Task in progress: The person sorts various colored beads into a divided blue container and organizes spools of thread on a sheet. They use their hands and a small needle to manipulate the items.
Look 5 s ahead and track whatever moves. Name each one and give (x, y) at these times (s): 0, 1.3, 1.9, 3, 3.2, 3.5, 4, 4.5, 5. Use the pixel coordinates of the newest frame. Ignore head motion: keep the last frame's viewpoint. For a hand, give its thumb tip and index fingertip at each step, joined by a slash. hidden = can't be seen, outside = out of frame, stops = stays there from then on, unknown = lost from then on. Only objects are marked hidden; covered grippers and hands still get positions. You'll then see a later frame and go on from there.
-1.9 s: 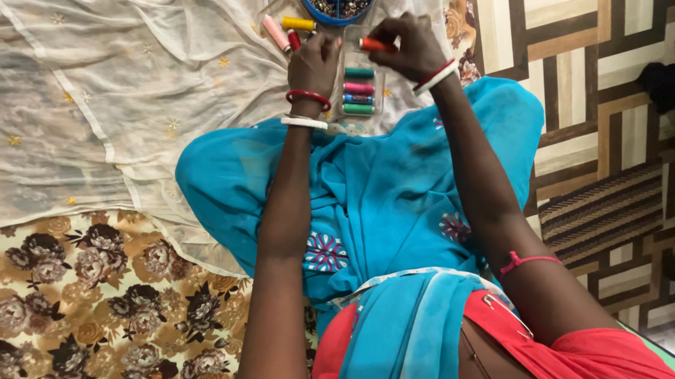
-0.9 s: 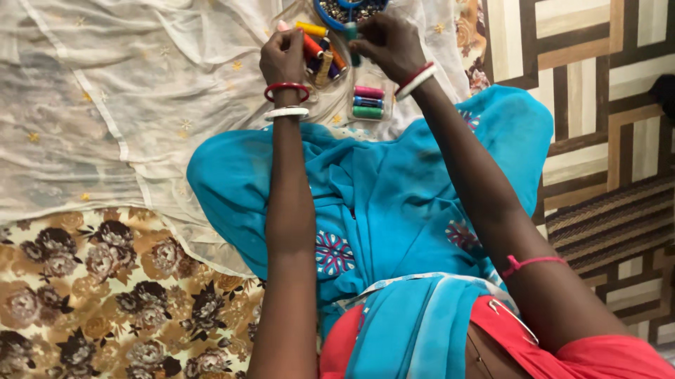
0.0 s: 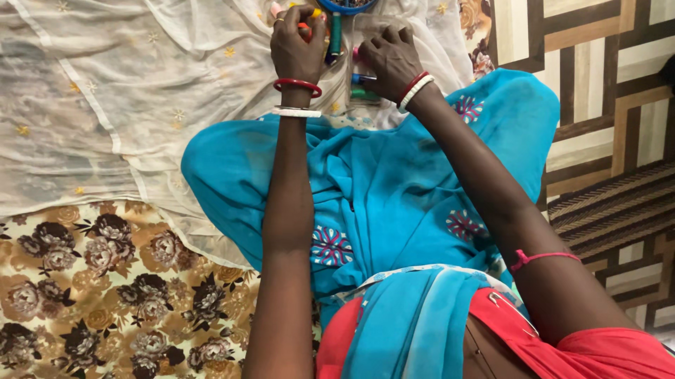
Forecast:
magenta thread spool: (359, 51) (331, 18) stops
green thread spool: (364, 94) hidden (306, 34) (289, 55) stops
left hand: (322, 16)/(310, 14) (298, 10)/(298, 14) (315, 34)/(308, 17) (272, 14)/outside (284, 14)/(271, 1) (360, 41)/(362, 37) (377, 48)/(380, 47) (371, 50)/(378, 49) (378, 55)/(378, 46)
right hand: (360, 79)/(364, 54) (383, 83)/(372, 66) (389, 44)/(388, 33) (385, 60)/(390, 53) (386, 59)/(390, 53) (394, 52)/(396, 51) (386, 61)/(390, 53) (386, 84)/(393, 60) (387, 79)/(397, 62)

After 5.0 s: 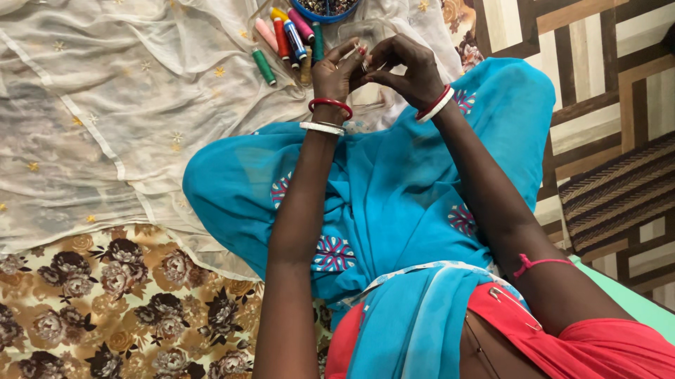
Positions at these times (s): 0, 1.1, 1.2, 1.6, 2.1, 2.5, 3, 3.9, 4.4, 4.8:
small sewing needle: (364, 63) hidden hidden hidden hidden hidden hidden (365, 67) (365, 70) (355, 43)
left hand: (358, 52)/(358, 41) (376, 62)/(361, 28) (375, 60)/(363, 34) (371, 60)/(372, 52) (366, 55)/(372, 49) (349, 45)/(354, 36) (356, 47)/(358, 38) (351, 46)/(356, 38) (355, 49)/(359, 42) (342, 42)/(346, 29)
right hand: (368, 77)/(376, 58) (378, 51)/(371, 52) (382, 46)/(374, 46) (386, 44)/(377, 46) (383, 41)/(378, 33) (349, 81)/(352, 71) (352, 78)/(357, 75) (377, 48)/(376, 46) (370, 51)/(374, 23) (363, 66)/(361, 58)

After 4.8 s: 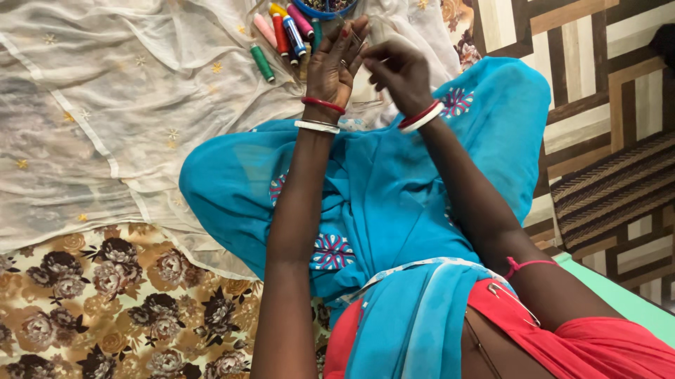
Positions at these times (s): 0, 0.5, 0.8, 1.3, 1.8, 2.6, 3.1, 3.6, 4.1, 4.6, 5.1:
small sewing needle: (356, 37) hidden hidden hidden hidden hidden hidden hidden hidden (321, 25) (318, 24)
left hand: (343, 36)/(348, 23) (352, 37)/(358, 24) (344, 34)/(349, 19) (359, 44)/(364, 38) (371, 55)/(381, 50) (335, 34)/(339, 33) (342, 42)/(346, 42) (327, 38)/(330, 39) (322, 32)/(324, 31) (319, 32)/(322, 29) (317, 30)/(318, 27)
right hand: (365, 61)/(363, 52) (356, 68)/(357, 60) (366, 58)/(369, 57) (376, 37)/(376, 36) (388, 51)/(376, 47) (371, 61)/(376, 44) (378, 62)/(372, 45) (357, 76)/(368, 71) (380, 56)/(376, 51) (372, 62)/(356, 59) (374, 70)/(358, 66)

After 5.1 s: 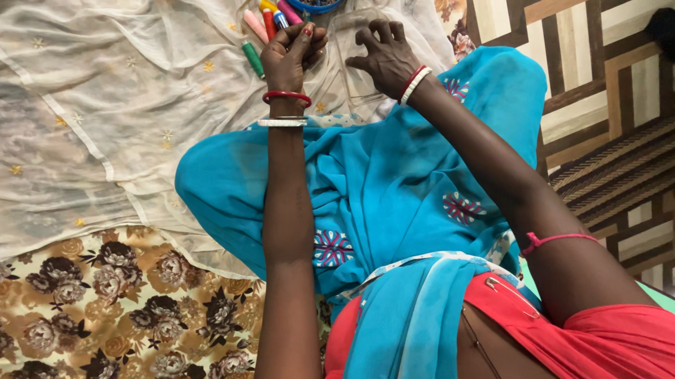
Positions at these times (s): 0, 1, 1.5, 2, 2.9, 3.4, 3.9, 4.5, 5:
left hand: (306, 27)/(308, 24) (301, 33)/(303, 27) (309, 36)/(310, 33) (341, 46)/(344, 46) (349, 55)/(354, 56) (342, 50)/(346, 50) (344, 51)/(350, 51) (339, 44)/(345, 45) (336, 40)/(342, 39)
right hand: (367, 65)/(350, 62) (355, 67)/(358, 64) (371, 55)/(378, 52) (355, 52)/(360, 49) (362, 57)/(362, 47) (365, 69)/(344, 29) (358, 52)/(354, 43) (370, 48)/(351, 11) (373, 47)/(347, 5)

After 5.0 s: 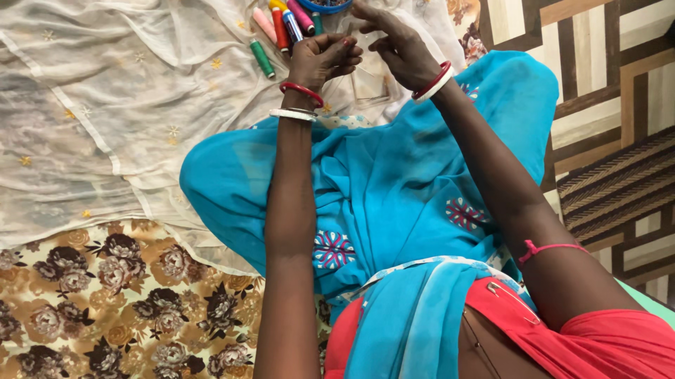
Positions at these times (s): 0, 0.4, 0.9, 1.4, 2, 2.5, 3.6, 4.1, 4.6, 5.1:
left hand: (346, 38)/(352, 38) (342, 35)/(350, 31) (341, 33)/(352, 30) (337, 28)/(342, 27) (338, 29)/(340, 26) (346, 29)/(351, 30) (348, 37)/(354, 36) (317, 27)/(319, 23) (282, 25)/(283, 14) (327, 40)/(336, 33)
right hand: (383, 47)/(358, 4) (347, 80)/(350, 7) (344, 56)/(344, 6) (384, 37)/(389, 29) (360, 57)/(367, 55) (373, 26)/(372, 27) (355, 27)/(351, 6) outside (393, 4)/(390, 1) outside

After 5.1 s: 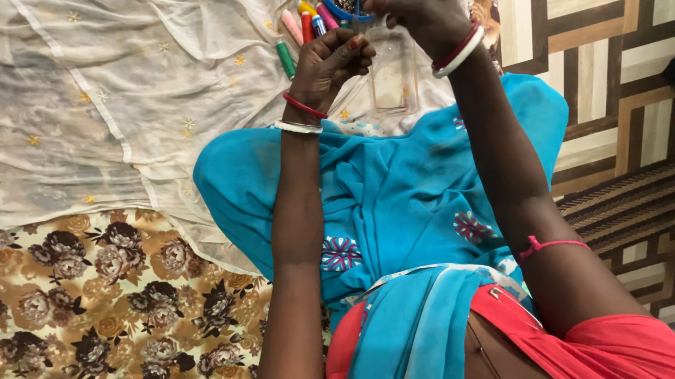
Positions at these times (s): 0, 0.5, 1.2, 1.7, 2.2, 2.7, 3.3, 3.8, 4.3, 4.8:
left hand: (352, 42)/(361, 38) (347, 38)/(351, 36) (353, 42)/(357, 38) (346, 31)/(349, 27) (363, 40)/(360, 33) (362, 45)/(357, 40) (357, 42)/(351, 38) (354, 36)/(349, 36) (362, 35)/(358, 30) (361, 47)/(355, 40)
right hand: (386, 6)/(378, 7) (378, 49)/(380, 41) (383, 18)/(381, 11) (371, 30)/(374, 23) (366, 21)/(363, 15) (365, 34)/(365, 31) (363, 38)/(365, 32) (364, 41)/(368, 37) (372, 27)/(368, 22) (365, 30)/(366, 28)

